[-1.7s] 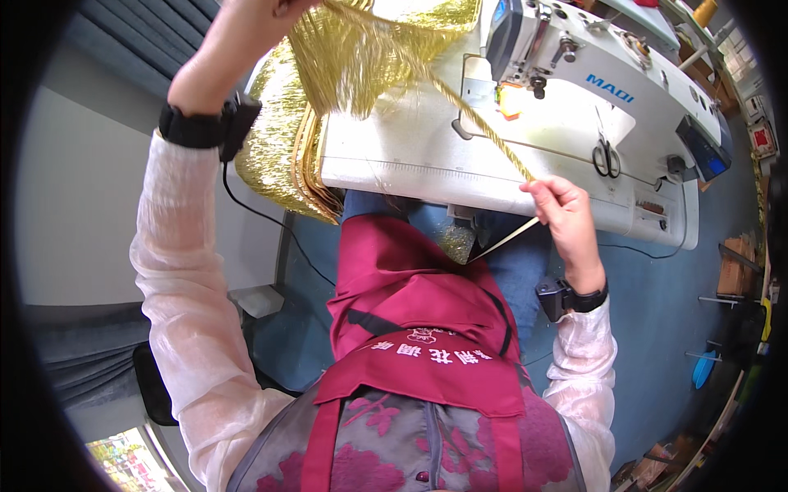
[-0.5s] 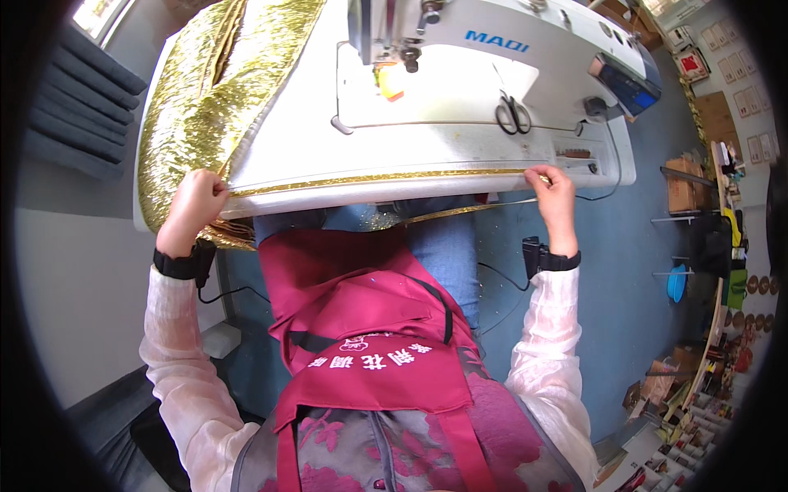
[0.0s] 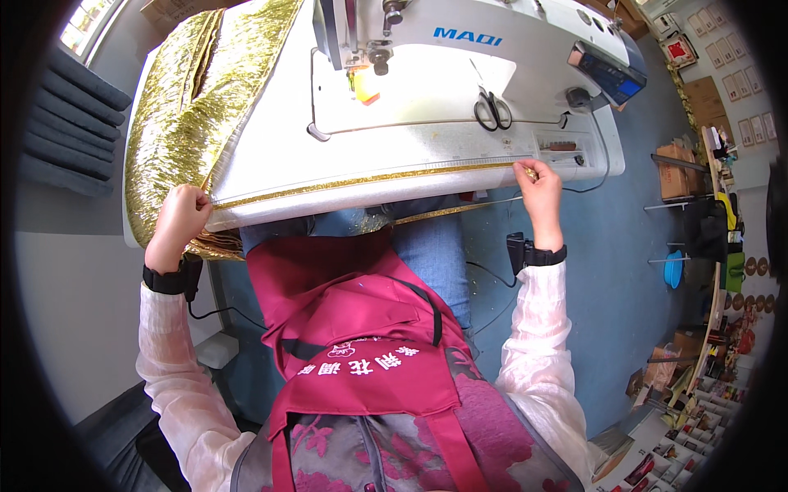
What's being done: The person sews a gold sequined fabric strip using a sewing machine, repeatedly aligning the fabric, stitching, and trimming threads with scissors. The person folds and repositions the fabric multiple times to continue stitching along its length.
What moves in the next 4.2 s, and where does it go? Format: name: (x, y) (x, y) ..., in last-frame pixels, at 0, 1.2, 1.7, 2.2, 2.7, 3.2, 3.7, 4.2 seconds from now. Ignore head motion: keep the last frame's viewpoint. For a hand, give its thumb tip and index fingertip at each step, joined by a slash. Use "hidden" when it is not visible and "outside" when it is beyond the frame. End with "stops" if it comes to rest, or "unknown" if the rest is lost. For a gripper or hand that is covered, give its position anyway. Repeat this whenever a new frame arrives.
black-handled scissors: (490, 103) (490, 103) (490, 103) (490, 97) (411, 245) (397, 249) (465, 151) (495, 90)
narrow gold ribbon: (492, 166) (405, 192) (391, 210) (373, 201) (364, 191) (370, 202) (348, 194) (323, 196)
gold fringe strip: (234, 92) (259, 7) (259, 7) (259, 7) (259, 7) (259, 7) (259, 7) hidden
left hand: (205, 207)/(200, 207) (254, 60)/(274, 53) (380, 218)/(379, 208) (371, 200)/(372, 204) (354, 188)/(356, 198) (364, 204)/(362, 212) (345, 170)/(345, 178) (329, 145)/(326, 142)
right hand: (515, 166)/(518, 165) (398, 195)/(402, 193) (388, 212)/(393, 210) (491, 111)/(504, 117) (412, 275)/(412, 268) (387, 270)/(398, 262) (458, 174)/(472, 177) (492, 99)/(509, 101)

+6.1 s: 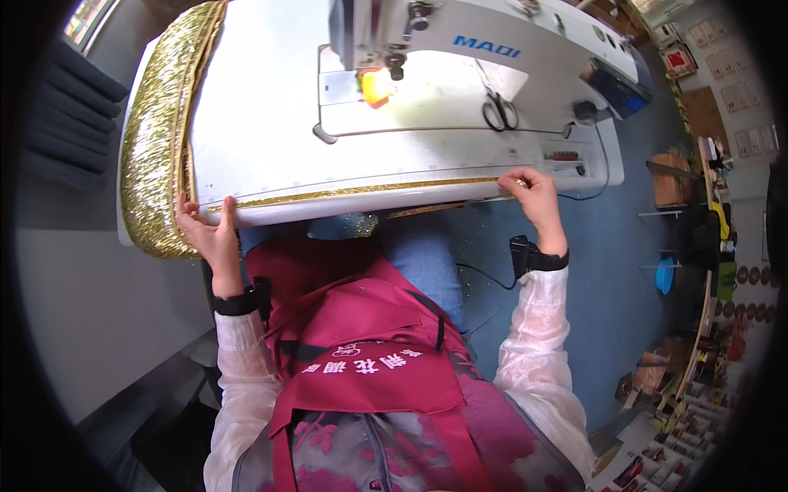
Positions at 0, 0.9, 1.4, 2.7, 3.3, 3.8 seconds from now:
narrow gold ribbon: (369, 188) (376, 186) (527, 243) (521, 256) (390, 252) (378, 245)
gold fringe strip: (160, 129) (160, 129) (153, 149) (178, 141) (296, 140) (297, 182)
left hand: (228, 197)/(183, 192) (230, 197)/(186, 190) (185, 192)/(168, 180) (173, 184)/(151, 154) (355, 267)/(360, 253) (300, 143)/(322, 120)
right hand: (502, 181)/(503, 180) (516, 176)/(518, 173) (655, 268)/(652, 258) (608, 269)/(605, 261) (371, 203)/(373, 196) (357, 222)/(358, 215)

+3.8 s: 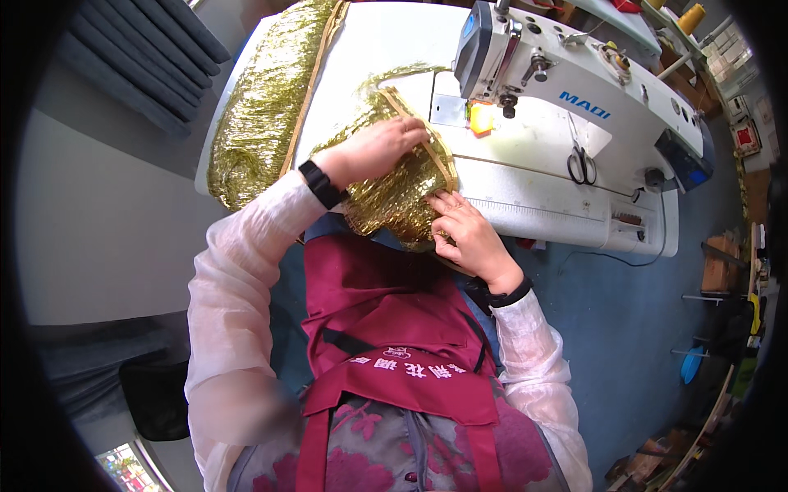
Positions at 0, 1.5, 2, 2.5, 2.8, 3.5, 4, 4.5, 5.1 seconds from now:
narrow gold ribbon: (451, 261) (463, 269) (464, 247) (476, 273) (474, 268) (391, 224) (317, 202) (453, 205) (456, 186)
gold fringe strip: (394, 184) (432, 287) (437, 274) (459, 295) (462, 294) (374, 250) (273, 184) (416, 183) (418, 184)
left hand: (403, 151)/(427, 135) (435, 268)/(428, 255) (455, 239)/(459, 242) (452, 269)/(471, 262) (463, 279)/(474, 264) (330, 215)/(330, 211) (207, 56)/(207, 49) (444, 115)/(444, 110) (455, 127)/(462, 115)
right hand: (438, 236)/(440, 229) (462, 298)/(465, 289) (443, 340)/(442, 334) (469, 277)/(483, 277) (469, 273)/(484, 276) (458, 227)/(437, 243) (405, 306)/(410, 306) (448, 298)/(449, 294) (460, 166)/(461, 153)

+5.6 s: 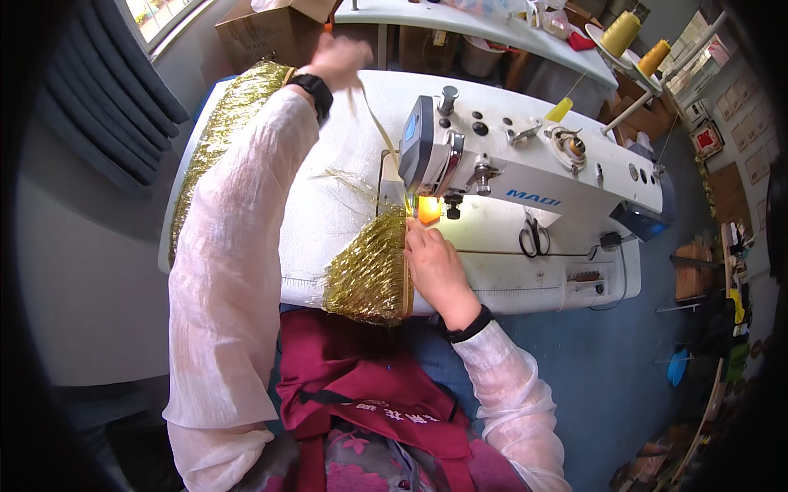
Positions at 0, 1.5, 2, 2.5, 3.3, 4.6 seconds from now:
narrow gold ribbon: (394, 154) (409, 270) (409, 285) stops
gold fringe strip: (369, 273) (376, 286) (384, 301) stops
left hand: (356, 88)/(365, 54) (380, 237)/(403, 212) (411, 259)/(408, 219) (413, 256)/(410, 217) stops
right hand: (409, 252)/(409, 234) (408, 268)/(423, 270) (436, 241)/(445, 244) (466, 184)/(470, 184) stops

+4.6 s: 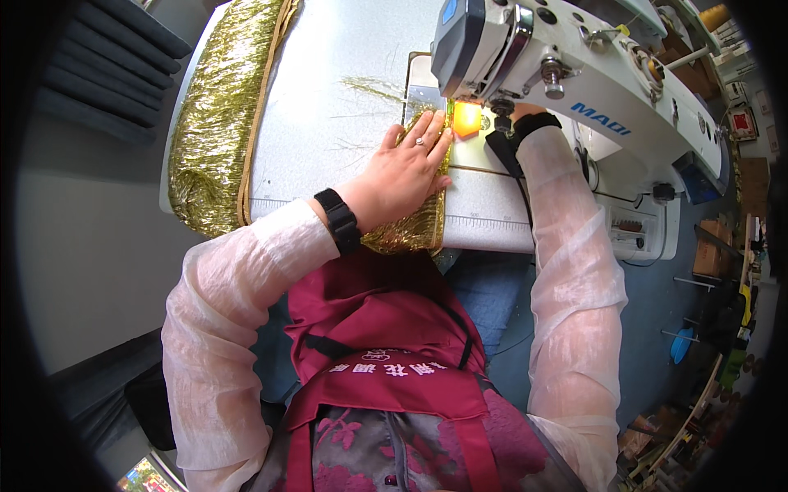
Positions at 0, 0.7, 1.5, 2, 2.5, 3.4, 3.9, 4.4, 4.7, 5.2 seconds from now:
narrow gold ribbon: (441, 215) (441, 211) (442, 205) (443, 201) (443, 195) (441, 187) (439, 187) (447, 205) stops
gold fringe strip: (412, 229) (406, 229) (405, 226) (405, 225) (401, 222) (398, 181) (397, 192) (402, 199) (409, 190) (408, 181)
left hand: (447, 178)/(447, 131) (446, 174)/(443, 133) (447, 166)/(444, 128) (447, 163)/(444, 124) (449, 157)/(441, 121) (423, 263)/(450, 243) (422, 304)/(447, 274) (445, 323)/(463, 295) (444, 325)/(458, 296) (442, 327)/(456, 297)
right hand: (508, 105)/(509, 103) (467, 225)/(448, 214) (461, 222)/(443, 211) (464, 220)/(443, 206) (465, 216)/(444, 201) (427, 291)/(430, 286) (430, 248)/(428, 233) (448, 293)/(447, 279) stops

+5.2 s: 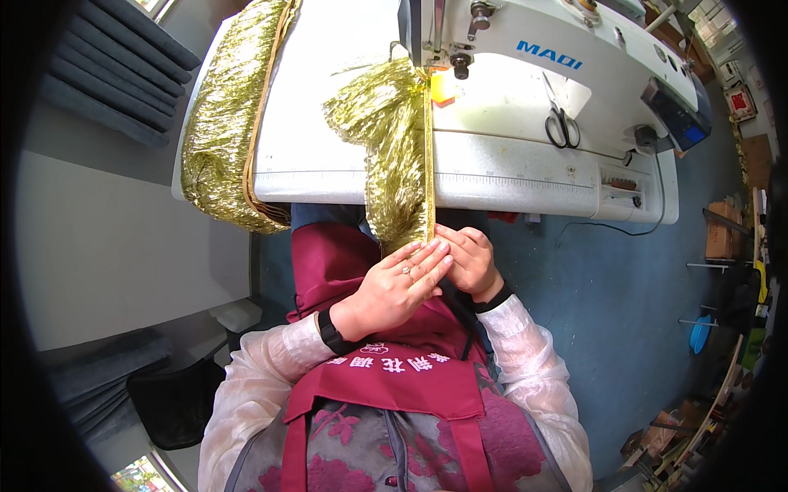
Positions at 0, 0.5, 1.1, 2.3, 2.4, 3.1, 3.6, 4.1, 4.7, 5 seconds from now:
narrow gold ribbon: (430, 166) (432, 164) (448, 178) (431, 167) (428, 135) (428, 169) stops
gold fringe strip: (394, 148) (394, 147) (393, 115) (386, 145) (383, 117) (382, 148) (392, 148) (396, 141) stops
left hand: (437, 290)/(448, 256) (438, 286)/(452, 252) (398, 170)/(417, 143) (343, 78)/(349, 76) (396, 191)/(428, 171) (430, 289)/(446, 265) (432, 289)/(448, 263) (434, 294)/(448, 266) stops
right hand: (439, 259)/(437, 245) (441, 254)/(438, 239) (449, 255)/(441, 245) (419, 254)/(420, 252) (419, 256)/(417, 252) (438, 264)/(436, 250) stops

